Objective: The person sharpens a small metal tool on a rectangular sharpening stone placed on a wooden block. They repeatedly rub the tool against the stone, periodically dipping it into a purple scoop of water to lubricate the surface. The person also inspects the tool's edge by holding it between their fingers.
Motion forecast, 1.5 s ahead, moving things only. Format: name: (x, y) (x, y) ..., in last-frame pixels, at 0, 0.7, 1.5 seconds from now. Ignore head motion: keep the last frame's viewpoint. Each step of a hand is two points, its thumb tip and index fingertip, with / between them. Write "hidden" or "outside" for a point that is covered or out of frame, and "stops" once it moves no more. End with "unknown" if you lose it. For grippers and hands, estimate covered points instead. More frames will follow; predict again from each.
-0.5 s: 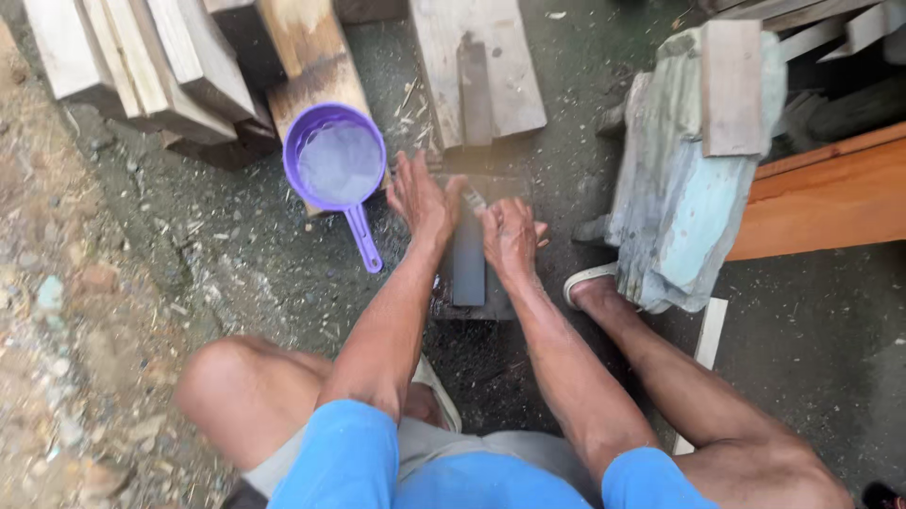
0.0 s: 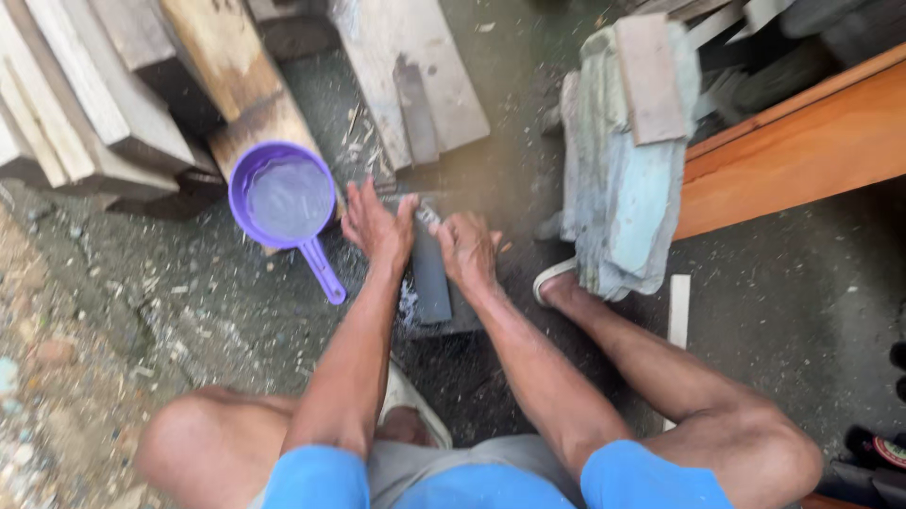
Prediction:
small metal blade tool: (428, 218) (438, 291) (422, 267)
left hand: (416, 218)/(369, 193) (419, 257)/(365, 226) (402, 243)/(346, 219)
right hand: (442, 249)/(449, 256) (444, 283)/(455, 287) (433, 275)/(447, 280)

